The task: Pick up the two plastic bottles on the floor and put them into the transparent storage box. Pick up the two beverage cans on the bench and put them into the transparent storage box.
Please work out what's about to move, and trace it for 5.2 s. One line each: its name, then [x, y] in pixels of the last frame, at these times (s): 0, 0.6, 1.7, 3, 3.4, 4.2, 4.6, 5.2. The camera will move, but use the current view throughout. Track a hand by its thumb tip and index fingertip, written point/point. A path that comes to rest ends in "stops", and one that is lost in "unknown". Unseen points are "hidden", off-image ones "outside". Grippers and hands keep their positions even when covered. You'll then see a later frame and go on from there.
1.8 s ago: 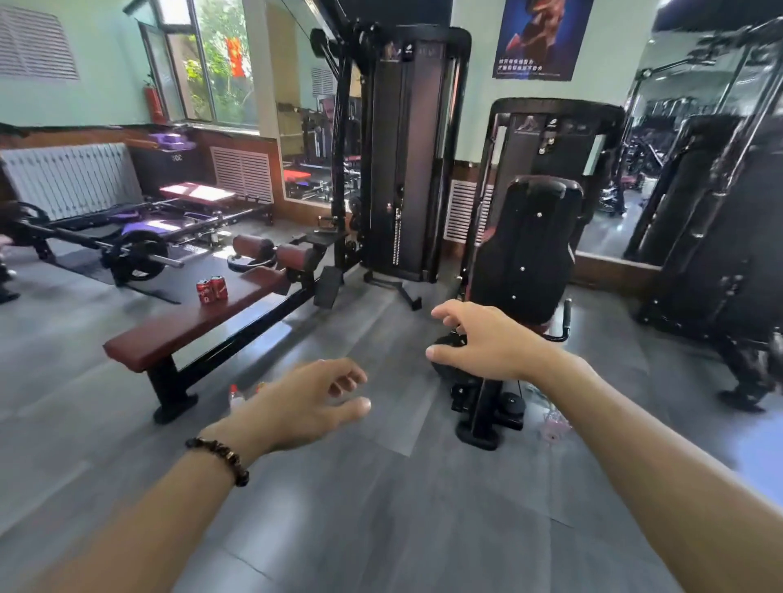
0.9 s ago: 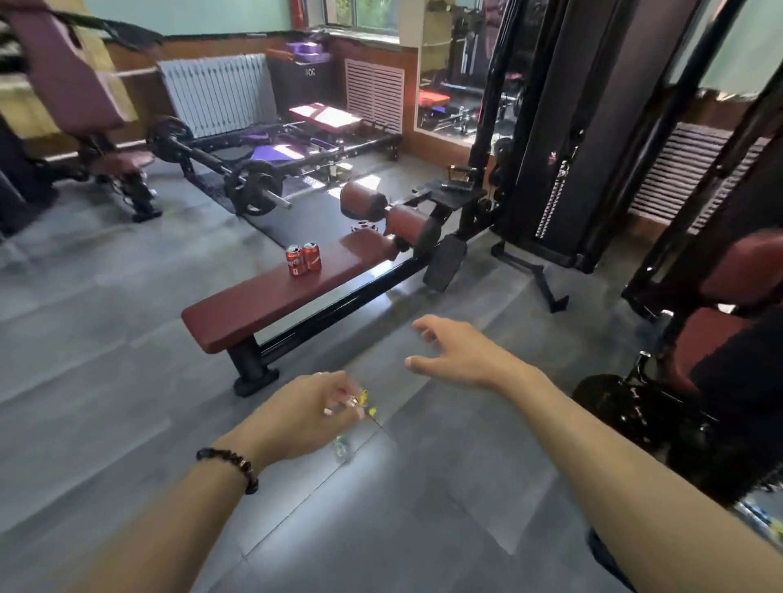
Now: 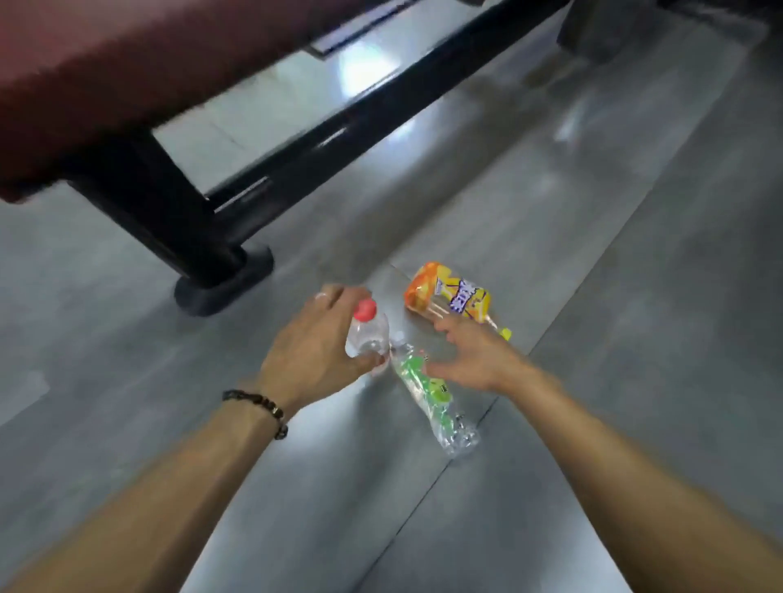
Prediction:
red-capped clear water bottle: [368, 339] [346, 338] hidden hidden outside hidden hidden hidden
green-labeled clear bottle: [433, 399] [449, 385] hidden hidden outside outside stops
left hand: [384, 353]/[374, 299] [354, 340]/[347, 277] unknown
right hand: [420, 368]/[434, 330] [421, 373]/[422, 318] unknown

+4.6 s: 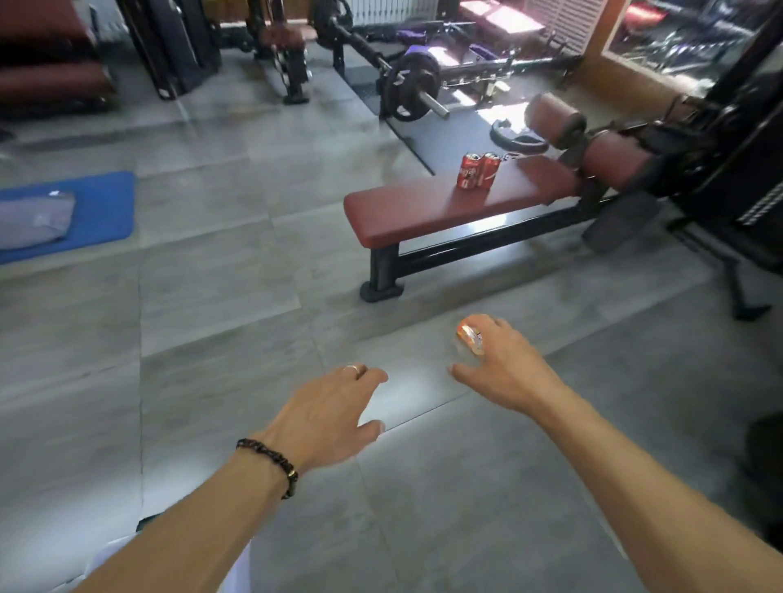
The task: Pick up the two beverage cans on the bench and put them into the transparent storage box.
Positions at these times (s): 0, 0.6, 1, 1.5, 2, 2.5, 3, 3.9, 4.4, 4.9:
red cola can: [469, 171] [469, 171] [469, 171] [469, 171] [467, 176] [438, 195] [387, 273] outside outside outside
red cola can: [488, 171] [488, 171] [488, 171] [488, 171] [488, 168] [479, 164] [430, 196] [181, 568] outside outside
left hand: [391, 411]/[391, 364] [475, 215]/[475, 192] [476, 179]/[474, 163] [476, 169]/[474, 147] [470, 173]/[471, 156] [445, 183]/[447, 160] [396, 254]/[397, 218] outside outside outside
right hand: [447, 364]/[465, 322] [519, 197]/[533, 175] [505, 170]/[515, 157] [485, 169]/[494, 151] [482, 171]/[487, 154] [473, 169]/[480, 148] [422, 210]/[425, 169] outside/[179, 528] outside outside

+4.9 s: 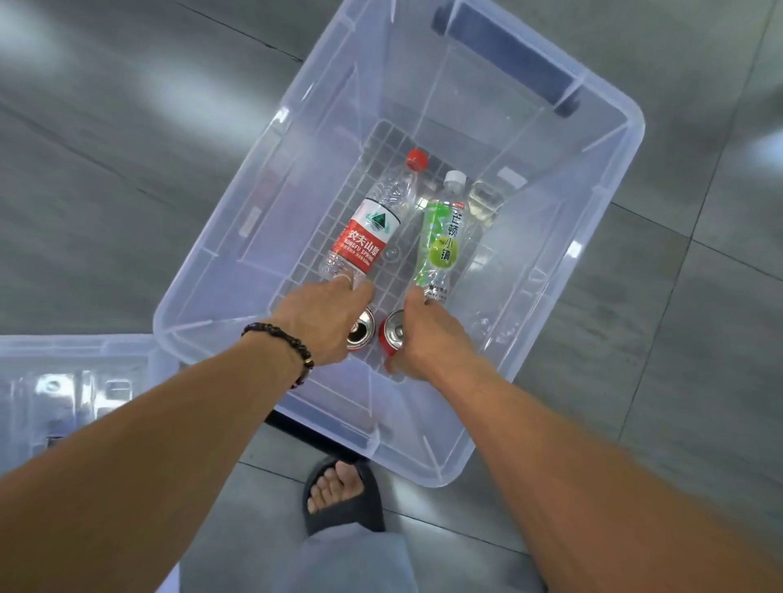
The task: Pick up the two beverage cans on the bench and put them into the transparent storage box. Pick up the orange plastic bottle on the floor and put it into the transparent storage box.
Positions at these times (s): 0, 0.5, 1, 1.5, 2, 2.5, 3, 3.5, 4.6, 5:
red cola can: [356, 330] [350, 348] stops
red cola can: [395, 335] [403, 358] stops
orange iced tea bottle: outside outside outside outside outside outside outside outside outside [437, 100]
left hand: [347, 339]/[366, 289] [347, 347]/[357, 306] outside unknown
right hand: [387, 373]/[407, 303] [405, 349]/[418, 278] outside outside outside outside outside outside outside [439, 177]/[468, 93]

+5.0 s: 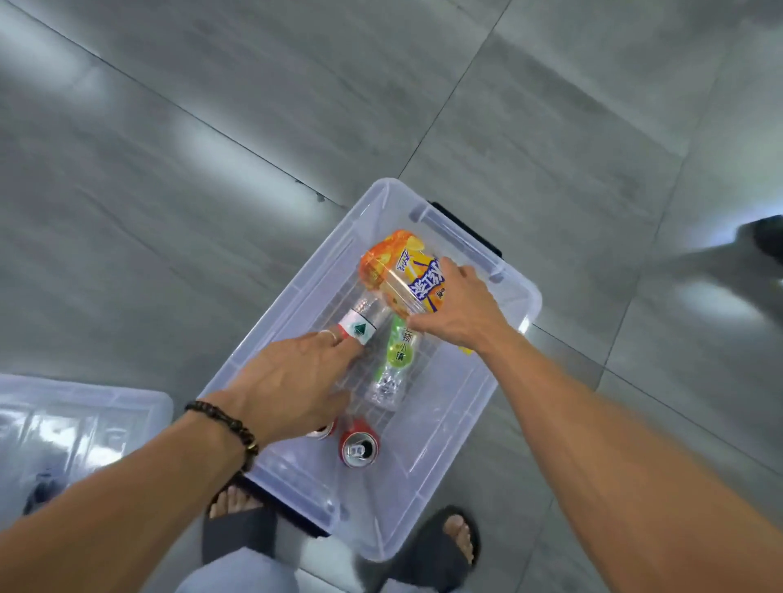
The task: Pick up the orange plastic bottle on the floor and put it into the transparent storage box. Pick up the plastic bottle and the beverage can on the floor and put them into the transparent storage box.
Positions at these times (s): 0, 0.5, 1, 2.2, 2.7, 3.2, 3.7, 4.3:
orange iced tea bottle: [407, 278] [391, 274] [394, 290] stops
left hand: [351, 377]/[361, 339] [342, 372]/[352, 342] [486, 452]/[522, 395] unknown
right hand: [402, 325]/[431, 266] [382, 300]/[419, 254] [586, 389]/[645, 334] unknown

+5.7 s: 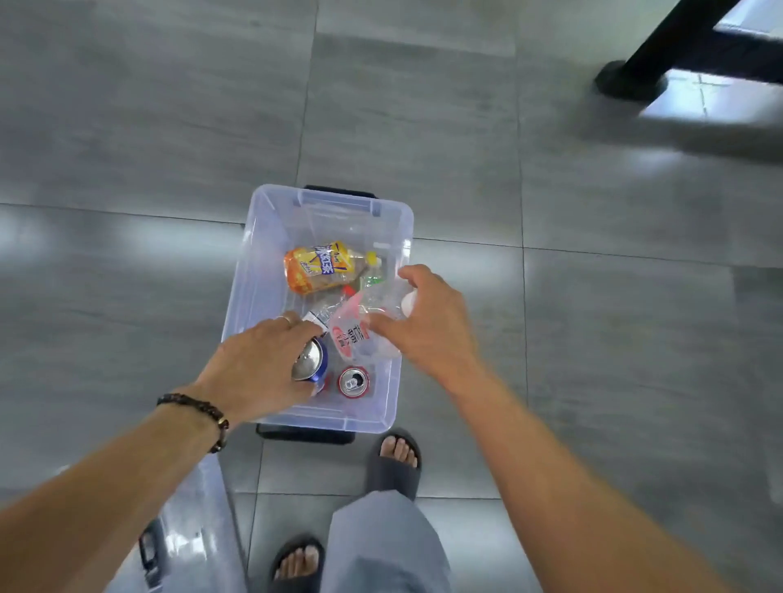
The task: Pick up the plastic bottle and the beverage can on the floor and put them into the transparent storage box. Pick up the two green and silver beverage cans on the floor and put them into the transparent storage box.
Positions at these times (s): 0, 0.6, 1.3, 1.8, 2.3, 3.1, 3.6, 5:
pink-labeled clear bottle: [369, 320] [337, 330] [345, 323] stops
blue beverage can: [311, 362] [310, 325] hidden hidden [294, 351] stops
left hand: [320, 382]/[324, 336] [308, 336]/[311, 309] [312, 336]/[313, 311] [482, 388]/[498, 339] outside outside outside outside
right hand: [364, 316]/[395, 271] [320, 314]/[330, 281] [343, 302]/[355, 274] [580, 351]/[629, 298] outside outside outside unknown

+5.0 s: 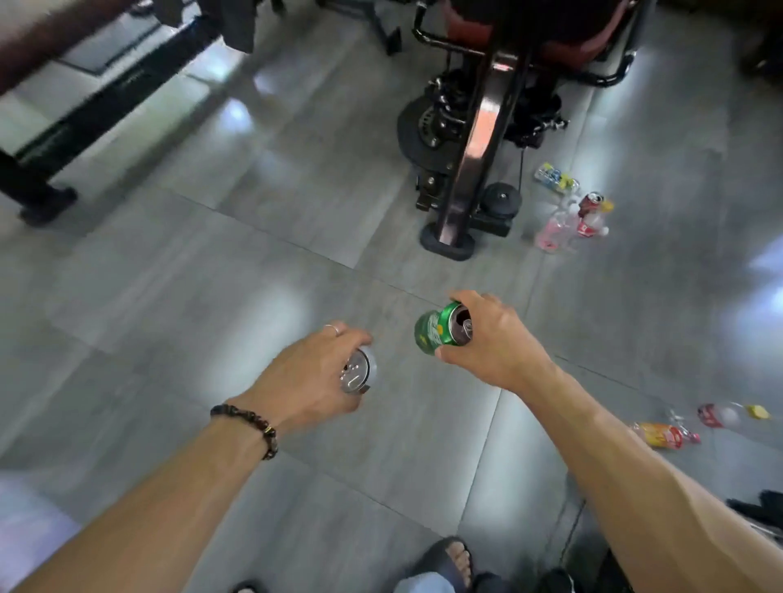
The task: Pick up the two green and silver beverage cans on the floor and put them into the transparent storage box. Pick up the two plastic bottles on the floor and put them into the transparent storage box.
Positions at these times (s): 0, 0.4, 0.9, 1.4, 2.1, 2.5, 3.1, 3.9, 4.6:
silver beverage can: [357, 370] [10, 449] outside outside hidden hidden hidden hidden hidden
green beverage can: [443, 328] [58, 359] outside outside outside outside hidden hidden hidden
left hand: [362, 396]/[373, 340] outside/[3, 404] outside outside outside outside outside outside/[71, 165] [676, 120]/[683, 93]
right hand: [436, 352]/[448, 298] [54, 390]/[75, 309] outside outside outside outside outside [116, 3]/outside [780, 66]/outside

